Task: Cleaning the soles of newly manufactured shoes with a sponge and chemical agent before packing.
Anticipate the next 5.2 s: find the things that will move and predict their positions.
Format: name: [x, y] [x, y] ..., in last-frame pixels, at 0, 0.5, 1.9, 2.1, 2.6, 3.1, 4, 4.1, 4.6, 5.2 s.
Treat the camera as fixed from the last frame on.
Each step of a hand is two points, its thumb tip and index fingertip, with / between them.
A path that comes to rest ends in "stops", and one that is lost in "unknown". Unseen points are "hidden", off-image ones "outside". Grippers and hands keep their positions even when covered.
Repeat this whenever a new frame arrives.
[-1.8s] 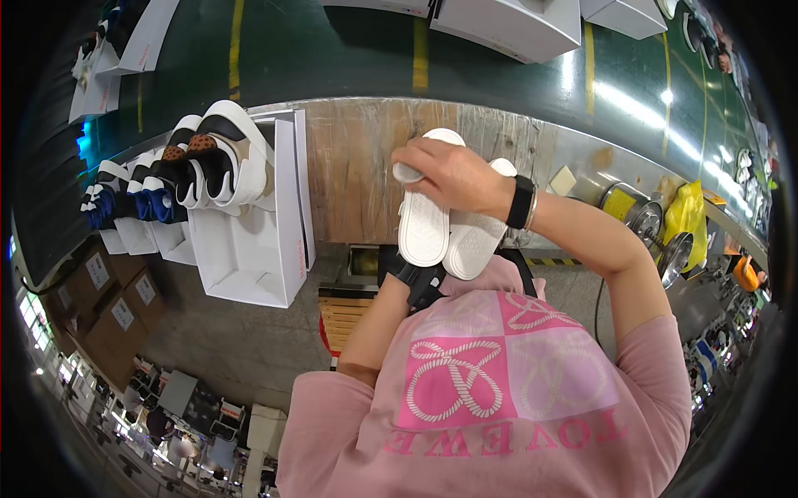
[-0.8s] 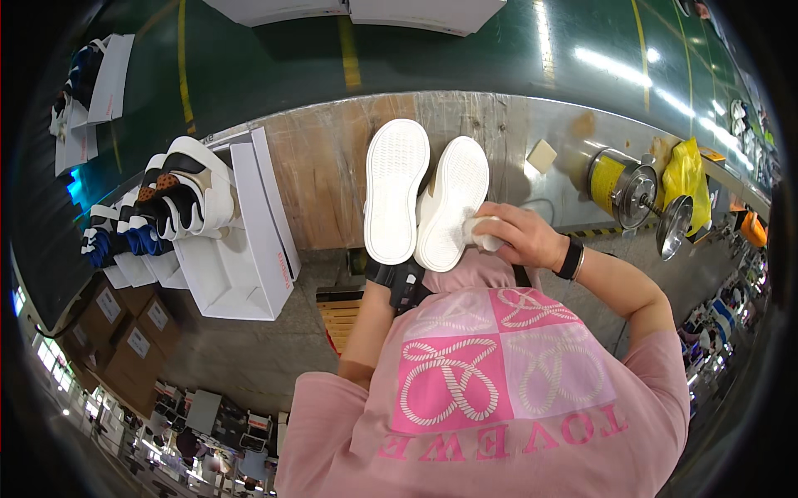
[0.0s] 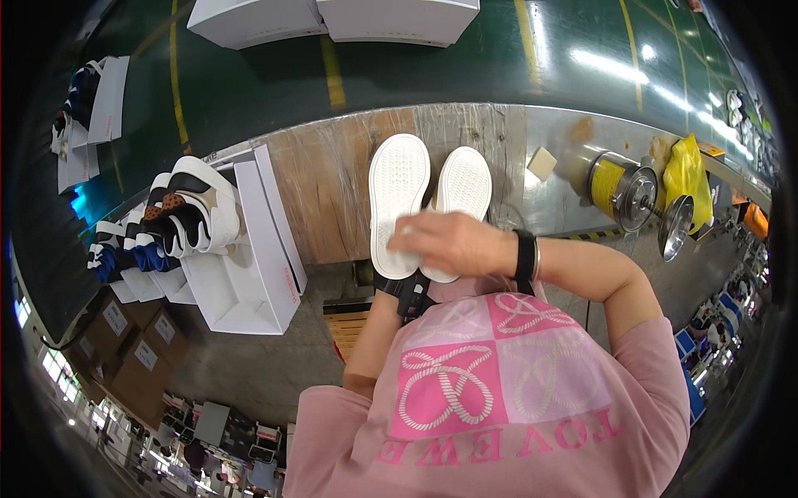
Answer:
small white cleaning sponge: [405, 247] [413, 160] [477, 183] [455, 165] [460, 181] [428, 280] [472, 161] [455, 170] [452, 132] [454, 119]
pair of white strap sneakers: hidden hidden hidden hidden hidden hidden [223, 45] [159, 13] outside outside
right hand: [425, 257]/[398, 247] [414, 174]/[405, 149] [466, 194]/[473, 168] [450, 178]/[456, 151] [454, 196]/[457, 170] [445, 292]/[425, 279] [467, 175]/[476, 146] [449, 186]/[456, 157] [443, 143]/[453, 118] [445, 129]/[457, 105]

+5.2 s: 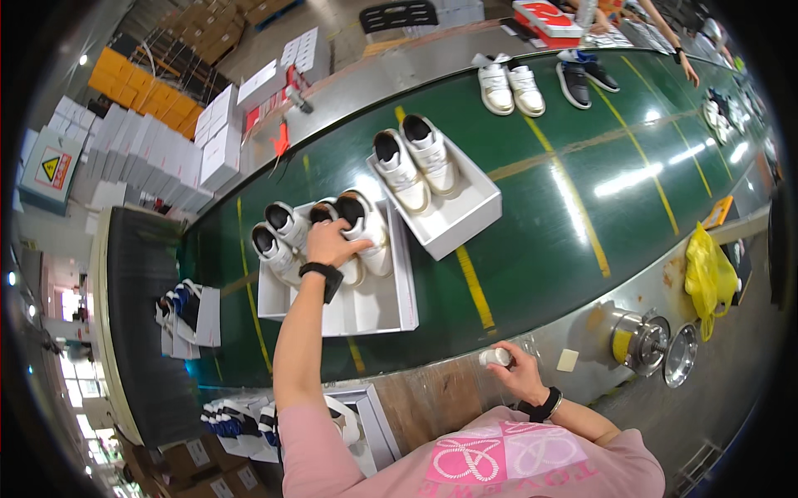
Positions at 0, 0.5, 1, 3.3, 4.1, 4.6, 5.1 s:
small white cleaning sponge: [494, 357] [610, 356] [676, 342] [478, 371] [489, 453] [474, 451] [517, 412]
pair of white sneakers with brown heels: [352, 234] [421, 302] [463, 374] hidden hidden hidden [480, 401]
left hand: [369, 245]/[345, 229] [374, 323]/[392, 300] [462, 403]/[460, 393] unknown
right hand: [489, 366]/[495, 346] [600, 367]/[617, 353] [673, 350]/[686, 335] [477, 387]/[474, 370] [502, 459]/[484, 452] [485, 454]/[465, 447] [522, 422]/[510, 413]

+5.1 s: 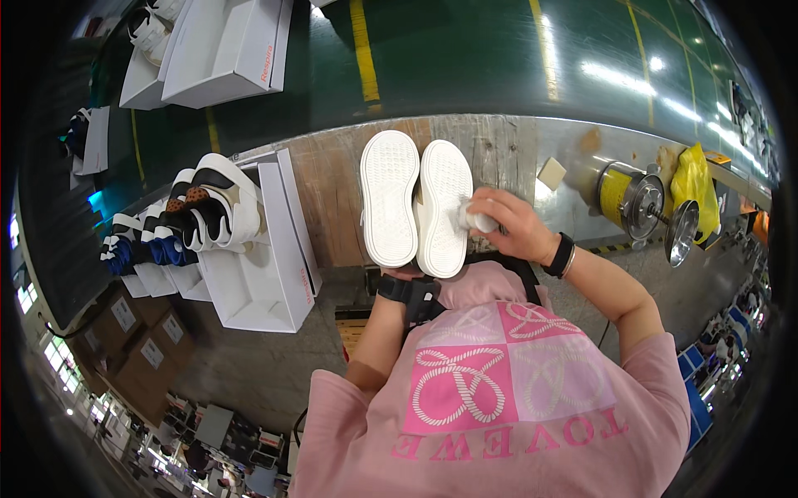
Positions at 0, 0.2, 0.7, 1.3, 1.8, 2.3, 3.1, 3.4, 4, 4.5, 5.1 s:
small white cleaning sponge: [478, 218] [428, 276] [423, 253] [452, 152] [426, 134] [391, 281] [416, 275] [392, 256] [425, 271] [446, 204] [404, 151]
pair of white sneakers with brown heels: [416, 204] [440, 217] hidden hidden hidden hidden hidden [448, 213] [450, 219] [442, 224] [439, 228]
left hand: [381, 221]/[405, 201] [418, 242]/[437, 227] unknown
right hand: [480, 238]/[469, 215] [449, 279]/[425, 264] [440, 266]/[413, 254] [449, 176]/[443, 151] [423, 148]/[421, 124] [408, 288]/[382, 279] [438, 280]/[408, 277] [419, 263]/[385, 255] [444, 272]/[417, 269] [447, 216]/[436, 194] [409, 163]/[399, 140]

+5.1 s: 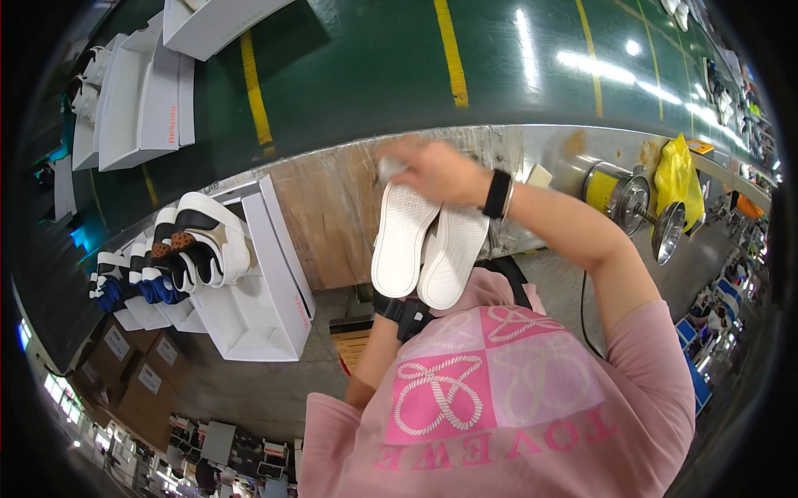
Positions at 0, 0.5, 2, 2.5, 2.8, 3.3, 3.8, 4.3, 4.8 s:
small white cleaning sponge: [391, 168] [428, 261] [479, 167] [472, 166] [471, 167] [468, 170] [470, 171] [465, 166] [454, 145]
pair of white sneakers with brown heels: [428, 239] hidden hidden hidden hidden hidden [372, 227] [360, 218] [335, 200]
right hand: [397, 180]/[386, 157] [432, 270]/[418, 252] [474, 174]/[476, 155] [466, 174]/[468, 155] [465, 175]/[467, 155] [464, 178]/[466, 156] [465, 178]/[467, 156] [461, 175]/[464, 154] [449, 155]/[451, 135]

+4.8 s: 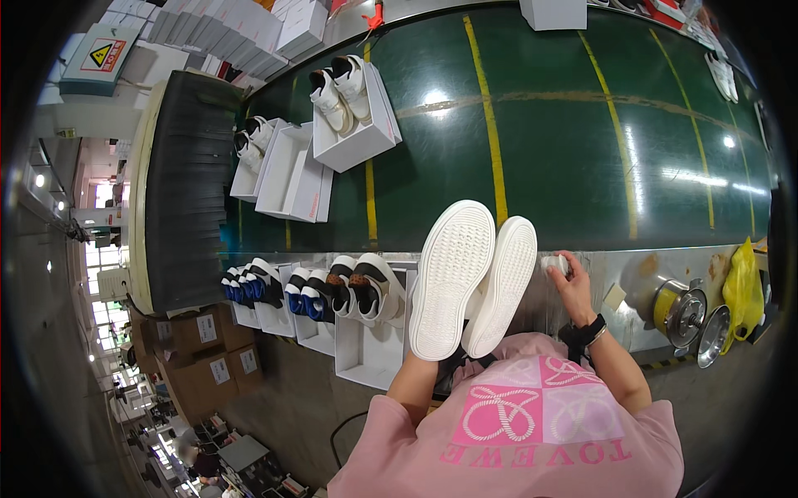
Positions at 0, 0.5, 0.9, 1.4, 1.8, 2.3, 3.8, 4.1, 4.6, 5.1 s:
small white cleaning sponge: [555, 264] [540, 231] [507, 262] [544, 241] [530, 257] [510, 253] [530, 236] [582, 253] [698, 329] [704, 334]
pair of white sneakers with brown heels: [474, 281] [490, 295] [494, 305] [490, 286] [275, 152] [264, 146] [259, 157] stops
pair of white sneakers with beige toes: [340, 95] [340, 95] [340, 95] [340, 95] [340, 95] [340, 95] [533, 78] [582, 86] [563, 88] [509, 215]
open white shoe box: [357, 126] [357, 126] [357, 126] [357, 126] [357, 126] [357, 126] [536, 125] [577, 135] [545, 132] [545, 132]
left hand: [439, 287]/[455, 263] [456, 294]/[474, 281] [462, 298]/[484, 291] [461, 275]/[476, 261] [264, 174]/[272, 173] [242, 148]/[244, 152] [498, 122]/[489, 108] [550, 92]/[541, 59] [555, 81]/[556, 72] [490, 224]/[493, 206]
right hand: [550, 271]/[554, 256] [536, 237]/[540, 219] [504, 274]/[502, 255] [542, 247]/[543, 229] [527, 264]/[530, 247] [506, 261]/[510, 242] [523, 242]/[533, 227] [572, 260]/[586, 245] [687, 328]/[708, 328] [696, 341]/[711, 335]

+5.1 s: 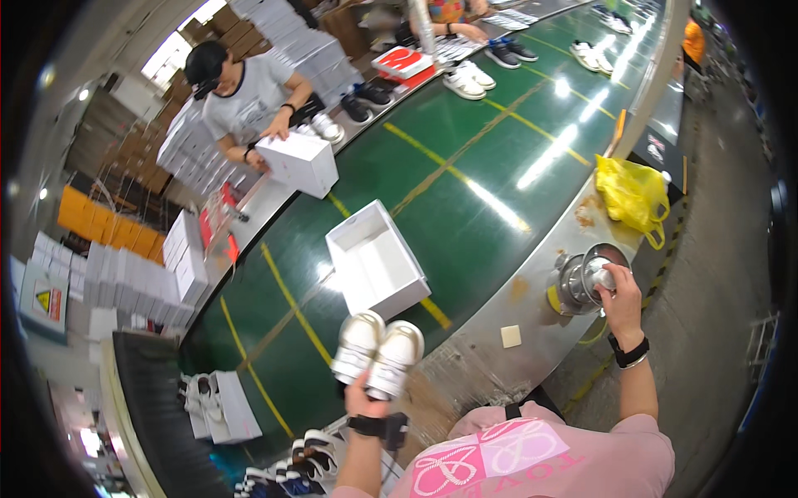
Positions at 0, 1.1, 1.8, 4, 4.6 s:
small white cleaning sponge: [602, 276] [589, 273] [422, 381] [458, 454] [448, 454]
pair of white sneakers with beige toes: [377, 355] [412, 399] hidden hidden [467, 408]
left hand: [367, 371]/[365, 356] [405, 422]/[398, 403] unknown
right hand: [602, 288]/[609, 268] [587, 279]/[590, 258] [427, 395]/[419, 381] [470, 452]/[444, 452] [459, 449]/[439, 449]

